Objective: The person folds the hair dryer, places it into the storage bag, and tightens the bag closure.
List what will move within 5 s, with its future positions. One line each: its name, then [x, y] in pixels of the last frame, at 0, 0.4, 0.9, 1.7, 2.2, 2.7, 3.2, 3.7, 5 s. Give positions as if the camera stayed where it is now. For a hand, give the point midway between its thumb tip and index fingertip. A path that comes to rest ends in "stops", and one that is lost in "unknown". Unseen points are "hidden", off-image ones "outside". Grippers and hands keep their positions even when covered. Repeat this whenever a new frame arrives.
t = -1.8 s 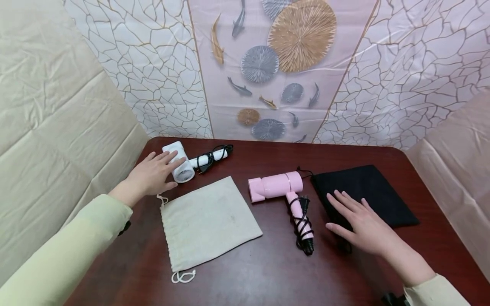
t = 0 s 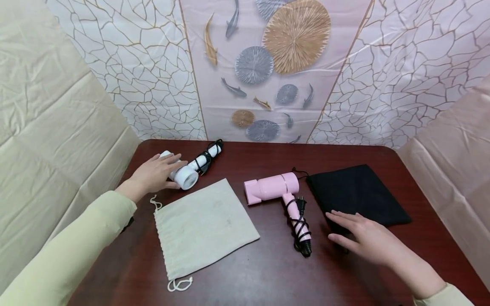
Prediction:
white folding hair dryer with black cord: [185, 169] [188, 171] [189, 171] [191, 173] [191, 173] [191, 174] [195, 177] [209, 180] [232, 192]
left hand: [189, 174] [194, 175] [192, 174] [194, 177] [192, 177] [193, 178] [197, 181] [210, 185] [235, 196]
right hand: [331, 225] [331, 224] [331, 222] [329, 222] [328, 220] [327, 213] [314, 200] [294, 184] [260, 155]

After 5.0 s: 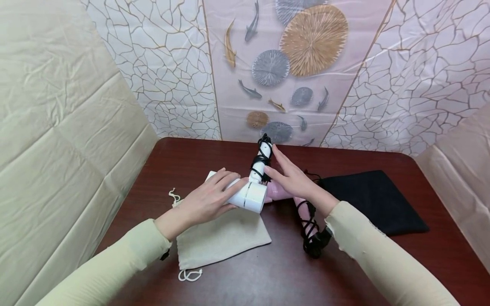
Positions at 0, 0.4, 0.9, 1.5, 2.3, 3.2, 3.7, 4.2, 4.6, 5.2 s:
white folding hair dryer with black cord: [246, 189] [249, 190] [254, 191] [254, 193] [260, 194] [262, 195] [263, 196] [263, 197] [263, 195] [242, 180]
left hand: [248, 193] [252, 195] [255, 197] [257, 200] [264, 203] [265, 206] [265, 207] [266, 207] [266, 205] [248, 190]
right hand: [273, 155] [276, 149] [272, 148] [269, 152] [267, 157] [262, 160] [260, 165] [258, 169] [256, 165] [270, 163]

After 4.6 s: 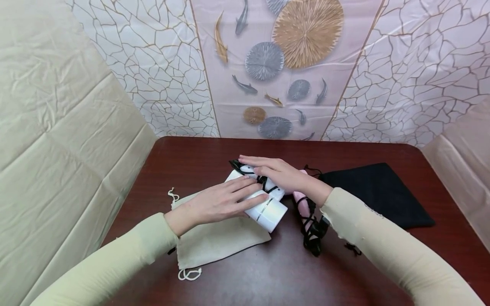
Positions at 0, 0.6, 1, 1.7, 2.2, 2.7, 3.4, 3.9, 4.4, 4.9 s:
white folding hair dryer with black cord: [258, 194] [237, 179] [227, 170] [227, 160] [225, 160] [221, 161] [218, 162] stops
left hand: [262, 204] [244, 189] [236, 178] [238, 166] [237, 165] [233, 165] [228, 166] [223, 171] [204, 197] [188, 214]
right hand: [251, 163] [265, 160] [277, 167] [290, 183] [292, 192] [288, 198] [289, 203] stops

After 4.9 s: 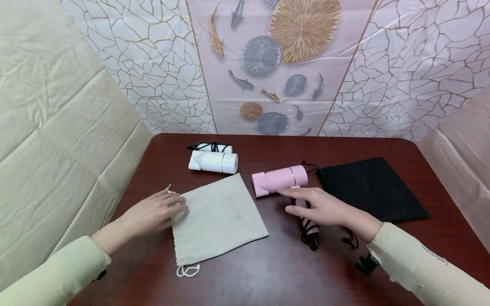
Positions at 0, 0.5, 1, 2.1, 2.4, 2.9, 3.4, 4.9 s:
beige drawstring bag: [217, 220] [217, 220] [217, 220] [220, 220] [221, 220] [223, 220] [221, 219] [204, 225]
left hand: [186, 211] [186, 216] [186, 220] [192, 223] [195, 221] [203, 218] [196, 215] [199, 220]
right hand: [287, 199] [288, 199] [289, 197] [286, 197] [286, 197] [281, 198] [281, 198] [281, 189]

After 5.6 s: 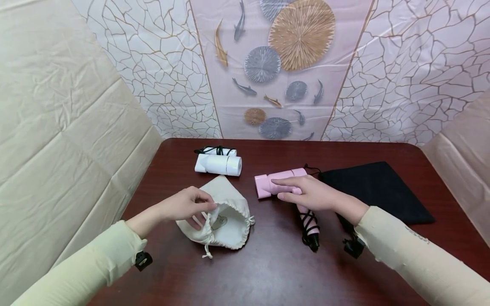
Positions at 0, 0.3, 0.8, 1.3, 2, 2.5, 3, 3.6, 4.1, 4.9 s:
white folding hair dryer with black cord: [218, 162] [218, 162] [218, 162] [218, 162] [218, 162] [218, 162] [216, 161] [220, 161] [227, 159] [258, 172]
left hand: [220, 211] [227, 211] [232, 209] [238, 211] [239, 216] [240, 218] [240, 219] [240, 217] [239, 210] [233, 202]
right hand: [280, 187] [279, 185] [272, 177] [250, 166] [232, 166] [227, 167] [226, 168] [227, 164] [236, 162] [271, 178]

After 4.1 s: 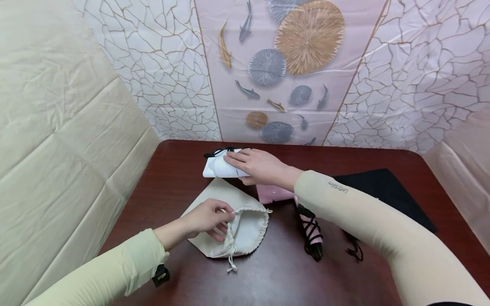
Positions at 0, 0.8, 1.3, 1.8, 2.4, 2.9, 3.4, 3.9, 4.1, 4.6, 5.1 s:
white folding hair dryer with black cord: [230, 164] [263, 179] [272, 200] [266, 221] [263, 219] [255, 222] [248, 220] [241, 223] stops
beige drawstring bag: [227, 217] [223, 214] [221, 213] [216, 210] [216, 209] [214, 210] [212, 215] [213, 214] [214, 215] [211, 217] [210, 218]
left hand: [241, 217] [234, 209] [232, 206] [230, 202] [232, 209] [236, 209] [237, 212] [238, 208] [240, 206] [238, 213] [239, 212]
right hand: [238, 167] [275, 185] [284, 207] [281, 231] [276, 226] [266, 231] [260, 230] [254, 238] [253, 240] [252, 236] [246, 241]

